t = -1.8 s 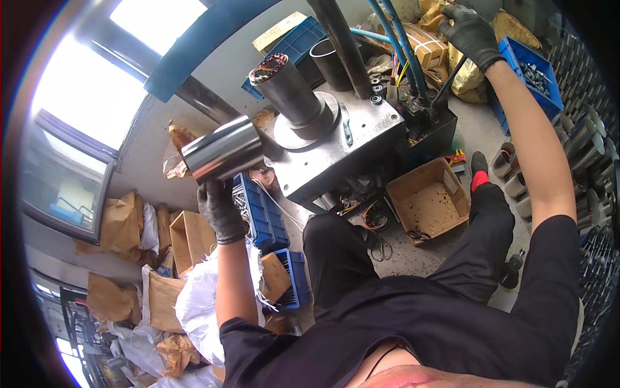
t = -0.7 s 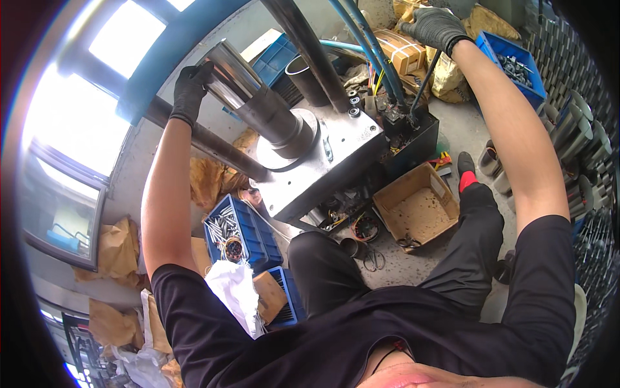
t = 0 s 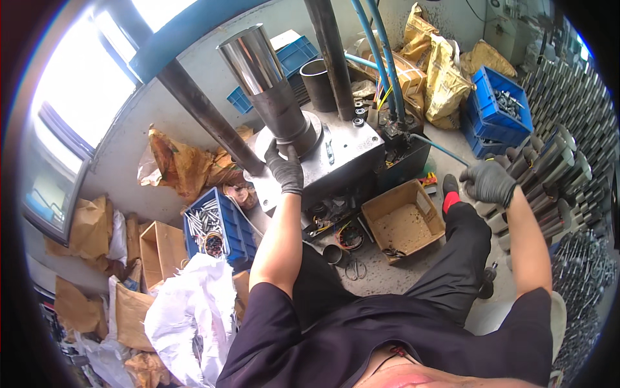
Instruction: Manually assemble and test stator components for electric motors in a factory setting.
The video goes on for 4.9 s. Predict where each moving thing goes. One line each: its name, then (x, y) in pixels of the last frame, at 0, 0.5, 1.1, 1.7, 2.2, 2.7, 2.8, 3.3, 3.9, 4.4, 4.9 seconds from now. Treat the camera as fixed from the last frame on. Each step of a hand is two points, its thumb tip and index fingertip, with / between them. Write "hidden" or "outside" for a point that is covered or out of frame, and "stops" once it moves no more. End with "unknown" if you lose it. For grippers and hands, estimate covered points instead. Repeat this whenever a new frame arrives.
right hand: (469, 187)/(464, 178) (471, 193)/(477, 188) (473, 181)/(477, 178) (474, 179)/(478, 176) (476, 179)/(477, 178) (480, 180)/(478, 178) (478, 179)/(478, 177) (483, 180)/(478, 176) (484, 184)/(476, 182) (482, 176)/(474, 173) (483, 177)/(475, 172)

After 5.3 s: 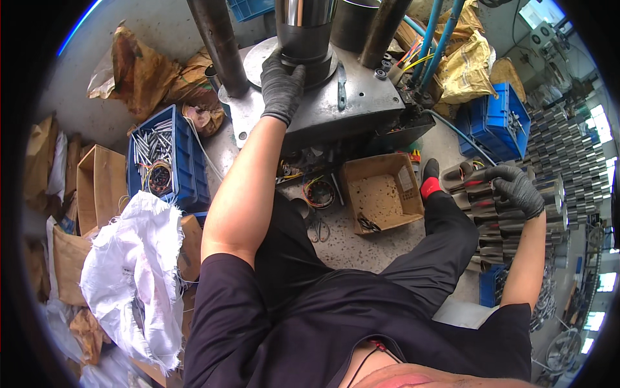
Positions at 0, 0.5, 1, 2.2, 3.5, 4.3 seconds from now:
press lever with ball knob: (464, 137) (462, 133) (463, 138) (464, 134) (472, 89) (475, 87)
left hand: (300, 66)/(282, 48) (299, 66)/(281, 48) (300, 66)/(281, 48) (299, 67)/(282, 48) (274, 100)/(269, 93) (357, 128)/(350, 120)
right hand: (499, 180)/(490, 169) (498, 177)/(490, 167) (496, 186)/(486, 175) (500, 175)/(492, 162) (508, 38)/(511, 45) (505, 40)/(512, 51)

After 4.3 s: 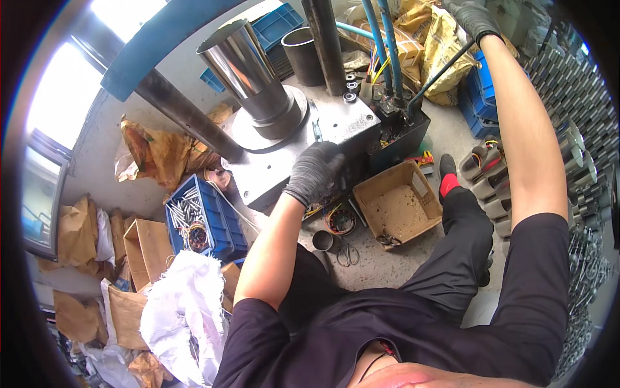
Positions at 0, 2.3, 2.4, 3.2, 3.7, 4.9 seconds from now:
shiny steel motor sleeve: (240, 62) (354, 147) (357, 147) (445, 190) (559, 197) (584, 202)
dark cylindrical press fixture: (270, 107) (316, 112) (321, 113) (339, 124) (326, 121) (331, 119)
press lever with ball knob: (443, 68) (470, 118) stops
left hand: (337, 159)/(332, 152) (307, 95)/(303, 98) (309, 91)/(304, 96) (316, 88)/(315, 90) (309, 83)/(303, 90) (303, 84)/(298, 85)
right hand: (446, 2)/(462, 10) (366, 164)/(362, 165) (365, 164)/(360, 165) (431, 191)/(427, 179) (561, 187)/(562, 187) (585, 191)/(585, 176)

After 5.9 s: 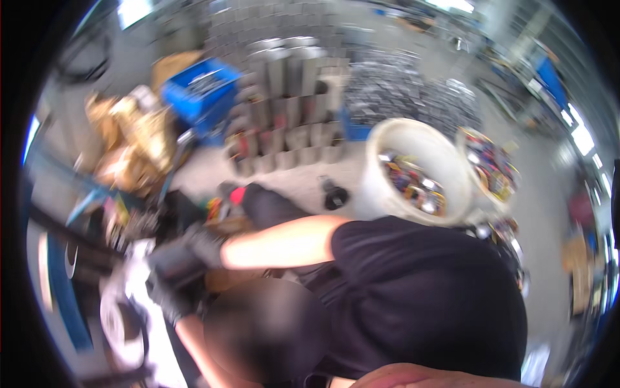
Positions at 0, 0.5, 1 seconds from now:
dark cylindrical press fixture: (179, 262) (109, 304) (106, 339)
left hand: (152, 271)/(156, 268) (115, 321)/(112, 324) (124, 332)/(116, 351)
right hand: (181, 249)/(181, 251) (107, 293)/(96, 285) (97, 343)/(95, 338)

